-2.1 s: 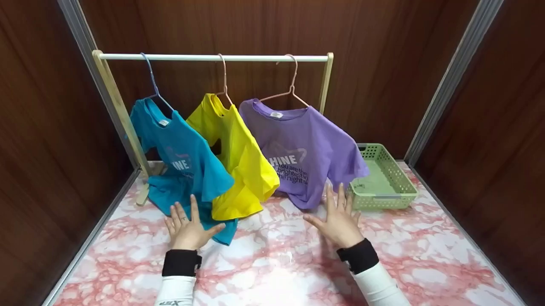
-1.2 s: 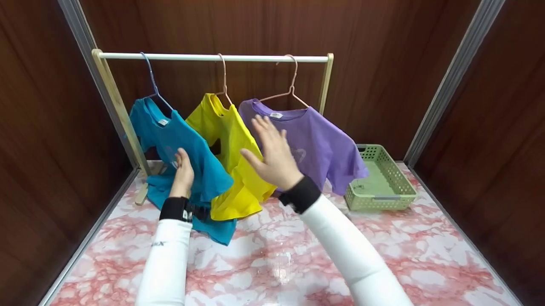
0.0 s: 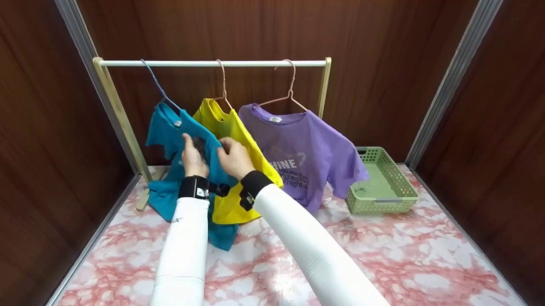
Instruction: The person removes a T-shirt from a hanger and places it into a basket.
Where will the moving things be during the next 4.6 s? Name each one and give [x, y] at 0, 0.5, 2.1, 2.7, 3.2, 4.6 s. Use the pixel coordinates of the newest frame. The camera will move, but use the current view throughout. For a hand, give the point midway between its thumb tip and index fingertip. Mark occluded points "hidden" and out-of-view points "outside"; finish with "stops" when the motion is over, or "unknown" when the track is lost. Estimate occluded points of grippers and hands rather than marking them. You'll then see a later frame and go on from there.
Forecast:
teal T-shirt: [187, 162] [180, 162] [285, 219] [282, 232] [278, 233] [272, 234]
blue hanger: [164, 96] [161, 93] [278, 168] [289, 190] [303, 202] [365, 173]
left hand: [199, 133] [206, 134] [233, 193] [239, 204] [238, 199] [231, 210]

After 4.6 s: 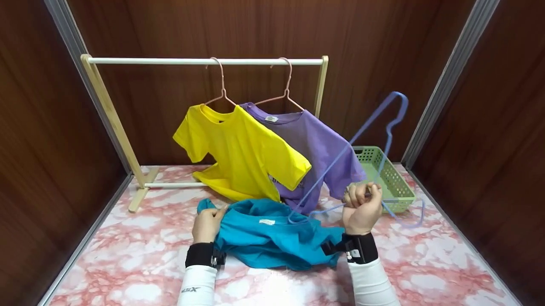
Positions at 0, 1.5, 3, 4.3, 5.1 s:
teal T-shirt: [268, 235] [268, 235] [263, 236] [375, 214] [394, 138]
blue hanger: [362, 174] [331, 196] [127, 143] [128, 96] [115, 106]
left hand: [226, 211] [283, 219] [155, 188] [142, 124] [131, 122]
right hand: [373, 182] [314, 201] [280, 236] [404, 190] [427, 126]

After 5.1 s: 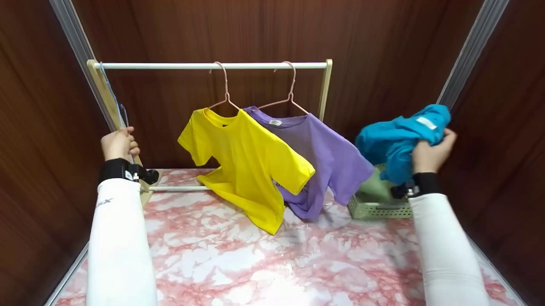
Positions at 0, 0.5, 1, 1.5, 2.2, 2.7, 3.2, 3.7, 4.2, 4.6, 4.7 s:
teal T-shirt: [400, 143] [380, 175] [373, 192] [374, 195] [377, 199] stops
yellow T-shirt: [245, 163] [245, 163] [245, 163] [245, 163] [245, 163] [245, 163] [245, 163] [249, 164] [252, 160] [253, 152] hidden
pink hanger: [227, 99] [227, 99] [227, 99] [227, 99] [227, 99] [227, 99] [227, 99] [227, 99] [229, 95] [244, 89] hidden
left hand: [136, 126] [133, 130] [134, 132] [129, 136] [134, 148] [140, 166] [204, 177] [235, 143] [239, 132] [252, 129] unknown
right hand: [434, 130] [394, 167] [376, 200] [379, 204] [384, 183] [388, 157] [322, 148] [286, 140] [284, 138] [318, 137] unknown

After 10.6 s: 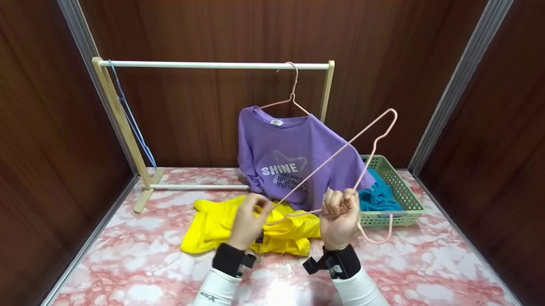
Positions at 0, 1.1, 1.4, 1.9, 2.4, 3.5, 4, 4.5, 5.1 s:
pink hanger: [341, 183] [305, 163] [271, 146] [213, 134] [178, 121] [160, 95] [142, 102] [140, 101] [125, 104]
left hand: [275, 201] [262, 209] [237, 201] [212, 191] [201, 166] [184, 120] [164, 124] [161, 123] [147, 127]
right hand: [352, 194] [311, 188] [298, 190] [275, 204] [262, 217] [257, 231] [258, 232] [258, 232] [276, 222]

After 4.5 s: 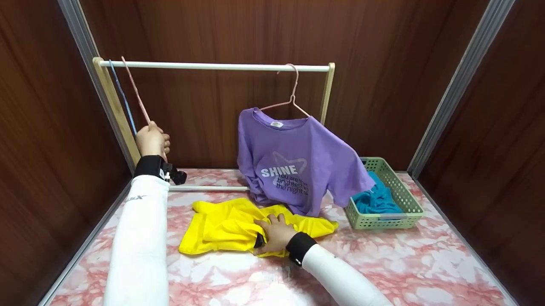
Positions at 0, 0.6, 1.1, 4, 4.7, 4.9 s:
yellow T-shirt: [250, 227] [254, 227] [315, 216] [374, 192] stops
purple T-shirt: [297, 160] [297, 160] [297, 160] [297, 160] [289, 161] [282, 157]
pink hanger: [141, 102] [125, 104] [126, 103] [132, 116] stops
left hand: [161, 124] [147, 128] [147, 128] [261, 174] [277, 152] [280, 144]
right hand: [257, 234] [275, 223] [334, 201] [368, 152] [322, 147] [321, 147]

